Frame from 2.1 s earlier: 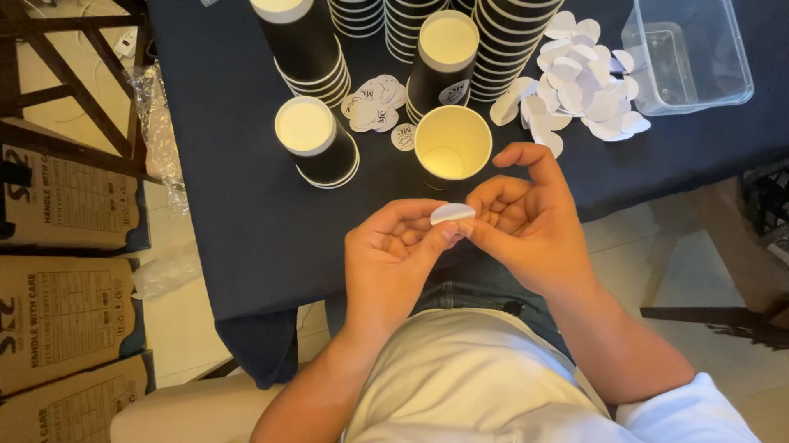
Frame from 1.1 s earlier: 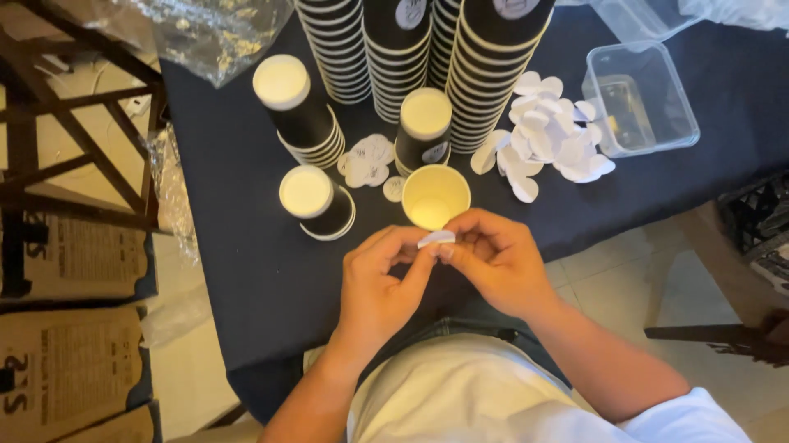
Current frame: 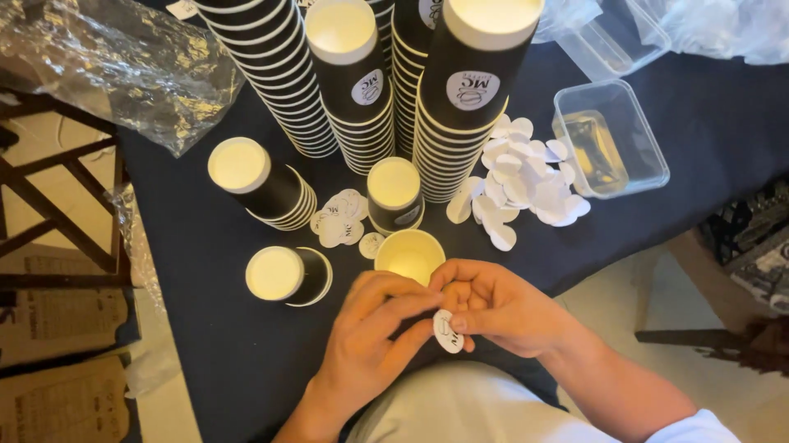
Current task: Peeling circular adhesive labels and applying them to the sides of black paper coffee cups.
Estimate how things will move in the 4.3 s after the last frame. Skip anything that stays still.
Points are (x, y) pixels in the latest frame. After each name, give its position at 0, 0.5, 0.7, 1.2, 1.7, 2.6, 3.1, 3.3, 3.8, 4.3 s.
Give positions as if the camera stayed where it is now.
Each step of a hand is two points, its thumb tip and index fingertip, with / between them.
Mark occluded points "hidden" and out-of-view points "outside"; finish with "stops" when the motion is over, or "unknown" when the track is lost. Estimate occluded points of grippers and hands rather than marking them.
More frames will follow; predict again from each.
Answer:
black paper cup: (409, 257) (409, 265) (400, 269) (397, 278) (398, 279) (422, 270) (418, 274) (420, 275) (429, 267) (437, 270)
round white logo sticker: (448, 331) (450, 259) (450, 270) (438, 299) (446, 303) (473, 315) (468, 328) (474, 308) (471, 324) (475, 328)
left hand: (435, 315)/(436, 297) (442, 289)/(378, 230) (425, 290)/(381, 234) (409, 291)/(401, 257) (425, 300)/(407, 258) (381, 279)/(394, 242) (435, 315)/(395, 251) (403, 292)/(404, 241) (397, 285)/(397, 242) (435, 294)/(408, 245)
right hand: (451, 322)/(429, 296) (458, 252)/(452, 255) (457, 263)/(455, 263) (438, 293)/(435, 287) (447, 296)/(437, 284) (472, 309)/(464, 296) (469, 324)/(461, 309) (473, 303)/(467, 291) (472, 317)/(467, 306) (478, 322)/(471, 310)

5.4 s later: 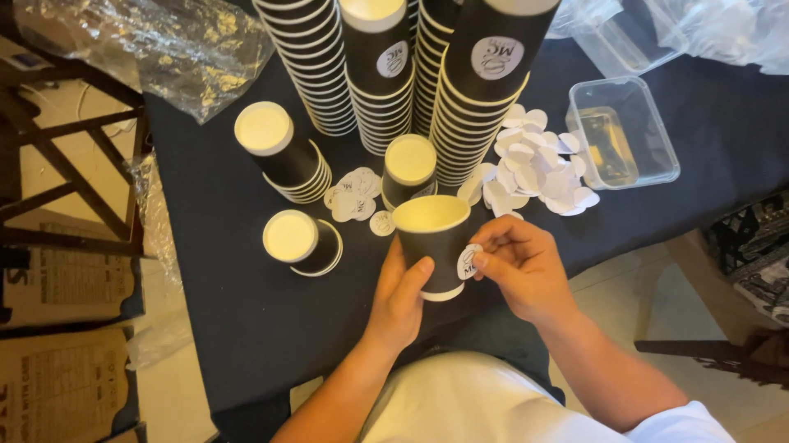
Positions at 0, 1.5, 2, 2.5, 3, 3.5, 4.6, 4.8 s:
black paper cup: (434, 245) (427, 243) (428, 248) (432, 249) (432, 252) (452, 259) (446, 165) (409, 160)
round white logo sticker: (470, 261) (446, 257) (445, 265) (452, 270) (447, 268) (465, 279) hidden hidden
left hand: (428, 257)/(419, 211) (440, 251)/(428, 215) (432, 260)/(424, 223) (436, 264)/(430, 223) (441, 269)/(436, 226) (440, 269)/(446, 226) (365, 266)/(266, 265) (341, 245)/(232, 247)
right hand: (475, 258)/(474, 245) (452, 257)/(454, 244) (467, 254)/(460, 253) (461, 262)/(468, 268) (519, 204)/(521, 197) (457, 277)/(478, 188) (445, 201)/(488, 112) (407, 187)/(406, 122)

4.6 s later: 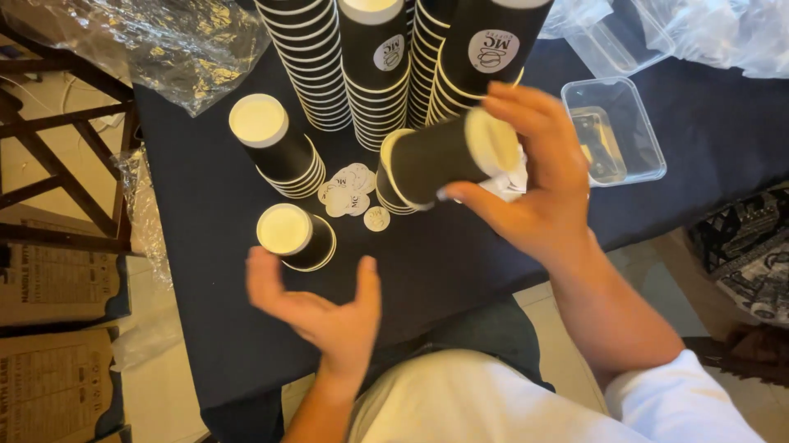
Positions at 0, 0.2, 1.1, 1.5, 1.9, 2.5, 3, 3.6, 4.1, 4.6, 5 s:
black paper cup: (446, 156) (408, 152) (410, 165) stops
short stack of black paper cups: (296, 236) (296, 236) (409, 267) (396, 262) (316, 249) stops
round white logo sticker: (376, 218) (376, 218) (376, 218) (376, 218) (369, 222) (392, 226) (417, 242) (429, 247) (433, 247) (434, 259) (438, 264)
round white logo sticker: hidden hidden hidden hidden (364, 227) (386, 240) stops
left hand: (363, 258)/(263, 256) (338, 239)/(228, 239) (431, 288)/(393, 237) (415, 289)/(367, 240) (359, 274)/(267, 227) (410, 297)/(365, 278) (425, 254)/(412, 242) (434, 264)/(427, 246) (421, 258)/(430, 247) (431, 276)/(432, 266) (436, 283)/(435, 271)
right hand: (445, 191)/(489, 103) (406, 180)/(406, 113) (385, 291)/(392, 237) (361, 287)/(384, 225) (388, 237)/(369, 219) (401, 230)/(398, 227) (425, 236)/(418, 234) (431, 248)/(436, 241) (438, 249)/(440, 252) (443, 274)/(454, 267) (450, 278)/(461, 269)

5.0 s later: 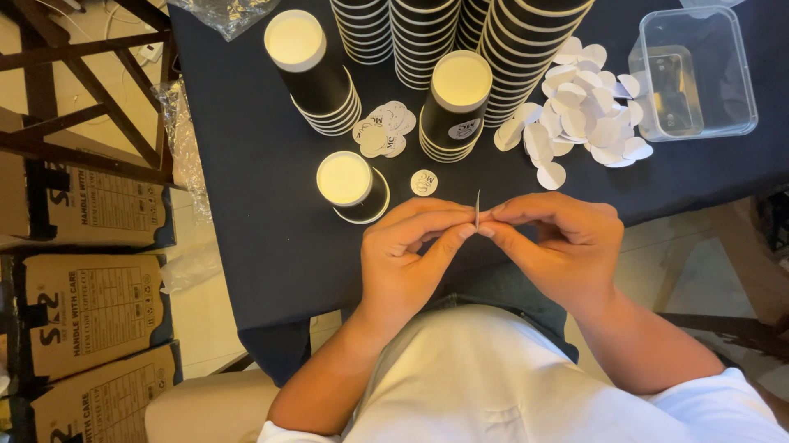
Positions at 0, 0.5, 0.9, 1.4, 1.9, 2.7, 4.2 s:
round white logo sticker: (477, 209) (477, 211) (477, 211) (475, 209) (473, 209) (473, 210) (459, 204)
left hand: (474, 227)/(474, 214) (473, 227)/(474, 214) (473, 228)/(473, 215) (470, 223)/(470, 213) (469, 225)/(468, 215) (467, 225)/(466, 216) (448, 215)/(454, 214)
right hand: (488, 225)/(502, 216) (489, 227)/(498, 215) (488, 226)/(498, 214) (486, 222)/(493, 212) (482, 224)/(490, 213) (478, 225)/(487, 213) (478, 217)/(502, 188)

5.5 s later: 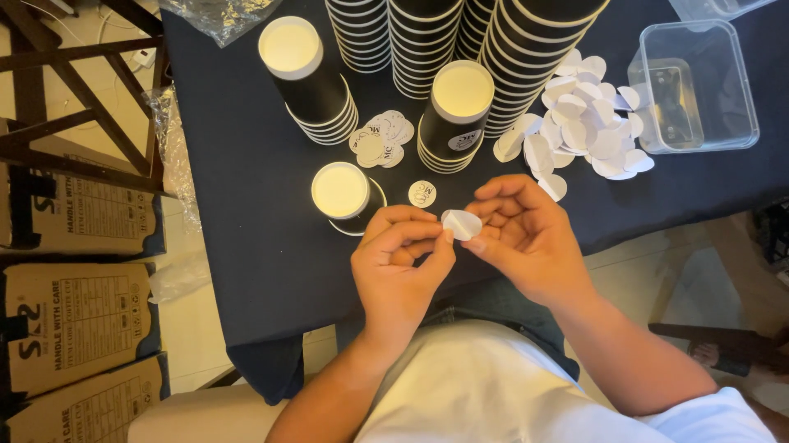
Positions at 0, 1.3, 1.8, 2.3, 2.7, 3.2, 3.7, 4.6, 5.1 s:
short stack of black paper cups: (348, 198) (348, 198) (348, 198) (348, 198) (348, 198) (348, 198) (448, 253) (379, 186) (379, 186)
round white logo sticker: (461, 224) (474, 224) (475, 227) (469, 224) (455, 225) (473, 242) (450, 206) (499, 242) (532, 265)
left hand: (449, 234)/(442, 227) (471, 236)/(467, 223) (470, 233)/(470, 226) (459, 227)/(460, 226) (443, 223)/(452, 225) (407, 215)/(297, 190) (476, 254)/(436, 199) (494, 284)/(418, 202) (458, 286)/(408, 182)
right hand: (471, 242)/(480, 197) (486, 240)/(524, 190) (482, 241)/(517, 192) (474, 231)/(500, 194) (497, 228)/(484, 182) (476, 233)/(462, 231) (454, 196)/(449, 202) (518, 156)/(513, 165) (548, 258)/(554, 259)

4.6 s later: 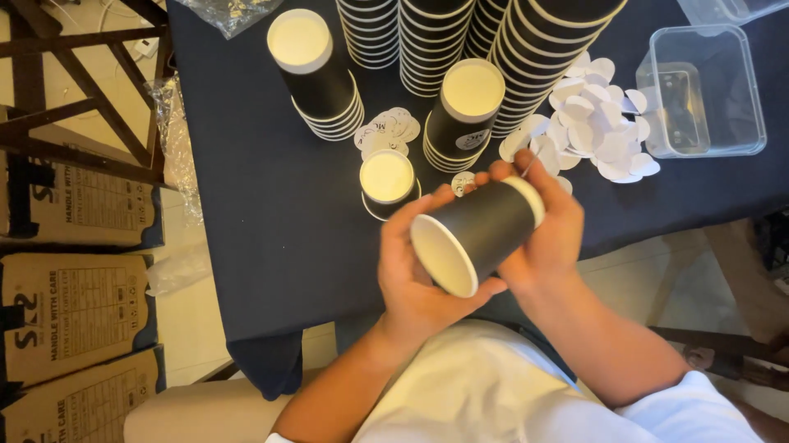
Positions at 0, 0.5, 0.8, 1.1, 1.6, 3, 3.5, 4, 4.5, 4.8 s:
black paper cup: (476, 234) (467, 226) (474, 235) (454, 206) (460, 210) (461, 207) (476, 208) (456, 203) (471, 86) (462, 107)
round white logo sticker: (508, 243) (540, 268) (549, 215) (536, 213) (478, 232) (473, 224) (487, 232) (475, 233) (471, 179) (468, 141)
left hand: (501, 285)/(426, 201) (468, 287)/(416, 181) (496, 292)/(447, 199) (474, 245)/(442, 178) (453, 223)/(447, 183) (463, 222)/(445, 184) (478, 232)/(458, 186) (470, 242)/(452, 190) (431, 220)/(380, 203) (423, 212)/(357, 159)
right hand: (527, 157)/(522, 166) (557, 260)/(563, 262) (551, 217)/(538, 224) (555, 204)/(551, 211) (494, 228)/(495, 230) (529, 194)/(528, 196) (487, 235)/(512, 170) (502, 223)/(500, 175) (468, 112)/(493, 55) (459, 138)/(481, 82)

